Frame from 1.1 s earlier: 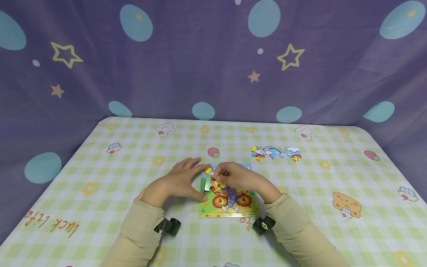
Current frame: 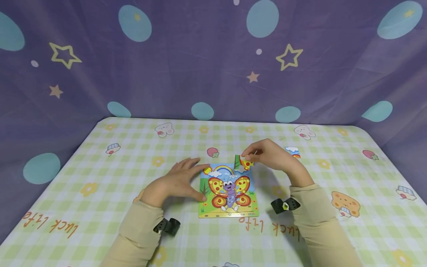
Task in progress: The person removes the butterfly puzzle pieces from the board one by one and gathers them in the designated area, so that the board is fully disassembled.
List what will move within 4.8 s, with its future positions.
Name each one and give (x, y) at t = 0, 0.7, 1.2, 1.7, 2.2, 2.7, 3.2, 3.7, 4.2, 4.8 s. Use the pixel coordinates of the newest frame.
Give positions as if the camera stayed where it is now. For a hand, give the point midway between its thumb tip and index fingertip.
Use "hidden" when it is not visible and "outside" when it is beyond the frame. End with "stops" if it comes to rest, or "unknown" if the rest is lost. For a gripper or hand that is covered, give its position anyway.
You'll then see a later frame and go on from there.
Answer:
puzzle piece with left upper wing and tree: (244, 164) (260, 165) stops
right hand: (239, 158) (255, 159) (255, 163) (255, 162) (249, 159) (233, 168) (224, 181) stops

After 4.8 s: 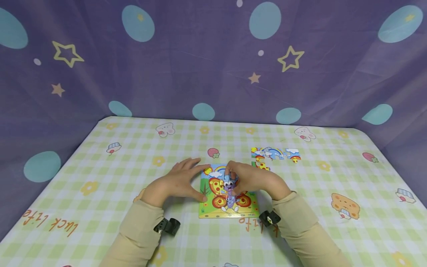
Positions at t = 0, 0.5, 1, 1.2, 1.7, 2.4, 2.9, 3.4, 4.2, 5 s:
puzzle piece with purple butterfly face: (229, 184) (229, 184) (229, 184) (231, 183) (233, 184) (234, 183) (241, 179) (251, 175) (273, 166) (279, 167)
right hand: (223, 184) (224, 184) (225, 181) (226, 180) (231, 178) (234, 177) (238, 171) (249, 165) (268, 157) (274, 157)

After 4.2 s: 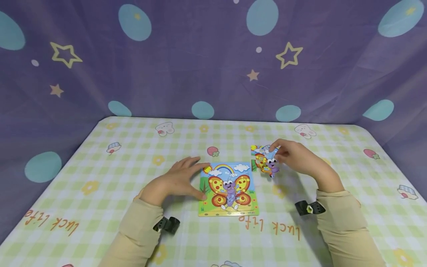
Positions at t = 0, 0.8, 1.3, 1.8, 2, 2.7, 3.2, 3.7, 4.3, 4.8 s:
right hand: (268, 155) (274, 155) (273, 157) (272, 159) (272, 159) (262, 159) (249, 167) (239, 177) (234, 186) (234, 187)

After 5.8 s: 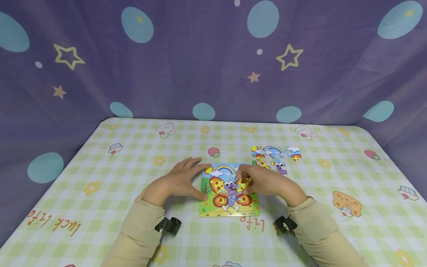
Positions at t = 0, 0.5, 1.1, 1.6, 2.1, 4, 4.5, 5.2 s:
puzzle piece with right upper wing: (244, 183) (245, 183) (246, 183) (249, 180) (264, 165) (299, 166) stops
right hand: (237, 187) (238, 188) (239, 187) (243, 184) (258, 169) (290, 165) stops

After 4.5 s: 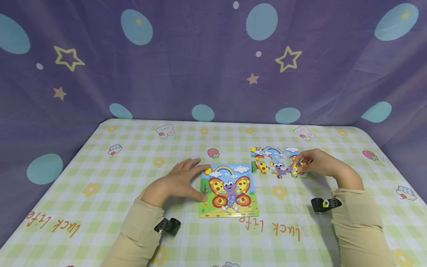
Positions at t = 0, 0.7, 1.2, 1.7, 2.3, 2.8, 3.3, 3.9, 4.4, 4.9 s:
right hand: (290, 168) (291, 166) (284, 163) (264, 167) (248, 175) (231, 180) (215, 191) (210, 200) stops

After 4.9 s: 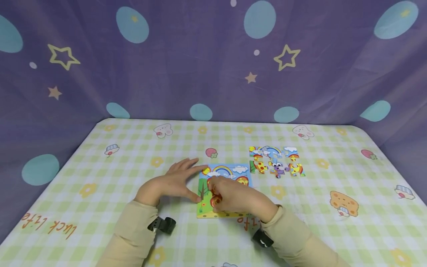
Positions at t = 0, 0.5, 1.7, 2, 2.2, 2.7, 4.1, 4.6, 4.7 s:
green corner puzzle piece with lower wing: (210, 203) (210, 202) (227, 188) (235, 181) (241, 178) (249, 175) (263, 180) (262, 184) (262, 184)
right hand: (206, 200) (208, 197) (222, 178) (231, 172) (236, 169) (245, 167) (258, 172) (253, 177) (253, 177)

